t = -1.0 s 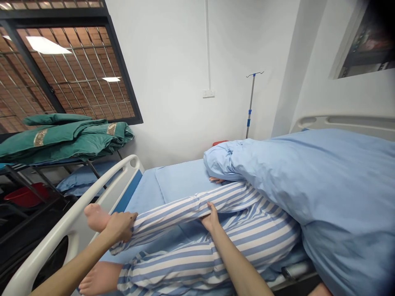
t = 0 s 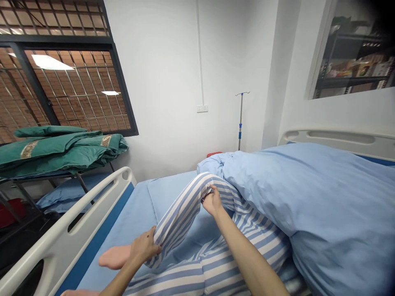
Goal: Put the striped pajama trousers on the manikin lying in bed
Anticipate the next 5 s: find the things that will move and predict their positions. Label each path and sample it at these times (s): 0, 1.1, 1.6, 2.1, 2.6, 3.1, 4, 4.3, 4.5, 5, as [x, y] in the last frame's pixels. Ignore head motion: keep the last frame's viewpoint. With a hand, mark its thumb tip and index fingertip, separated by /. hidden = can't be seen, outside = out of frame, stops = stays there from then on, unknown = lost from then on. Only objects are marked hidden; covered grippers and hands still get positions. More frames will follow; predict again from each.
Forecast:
manikin's right leg in striped pajama trousers: [201, 183] [197, 188] [192, 206] [186, 218] [186, 222] [183, 226] stops
manikin's left leg in striped pajama trousers: [202, 278] [202, 278] [202, 278] [202, 278] [202, 278] [202, 278] [206, 272] [206, 271] [207, 269] [227, 241]
left hand: [155, 249]/[156, 228] [140, 251]/[144, 228] [114, 264]/[126, 238] unknown
right hand: [209, 186]/[203, 185] [205, 191]/[202, 192] [199, 207]/[197, 208] [195, 219]/[192, 220] [190, 227]/[191, 227] [191, 263]/[193, 259] outside outside outside outside/[213, 281]

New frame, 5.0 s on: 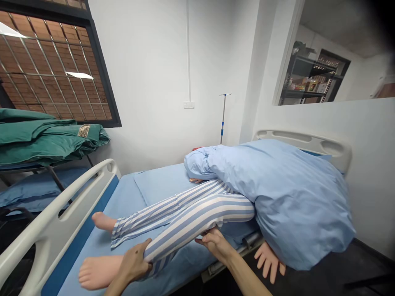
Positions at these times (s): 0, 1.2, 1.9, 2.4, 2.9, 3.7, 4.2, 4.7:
manikin's left leg in striped pajama trousers: [211, 211] [221, 198] [203, 226] [199, 236] [214, 209] [222, 197] [220, 207] [211, 220]
right hand: [204, 239]/[203, 227] [216, 223]/[216, 215] [193, 254]/[194, 252] [191, 262]/[190, 255] [209, 234]/[205, 228] [217, 216]/[213, 208] [212, 225]/[209, 217] [203, 240]/[200, 232]

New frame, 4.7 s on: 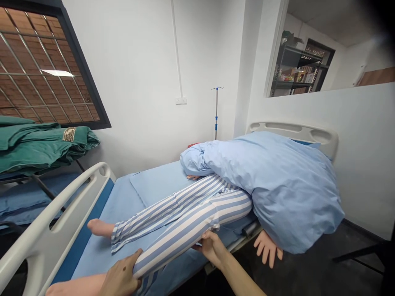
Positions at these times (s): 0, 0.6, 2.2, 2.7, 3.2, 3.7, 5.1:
manikin's left leg in striped pajama trousers: [211, 216] [203, 227] [222, 190] [217, 198] [208, 210] [206, 214] [194, 239]
right hand: [204, 237]/[201, 230] [198, 247]/[196, 242] [216, 212]/[215, 210] [208, 218]/[208, 214] [201, 231]/[201, 230] [198, 235]/[194, 230] [189, 257]/[188, 261]

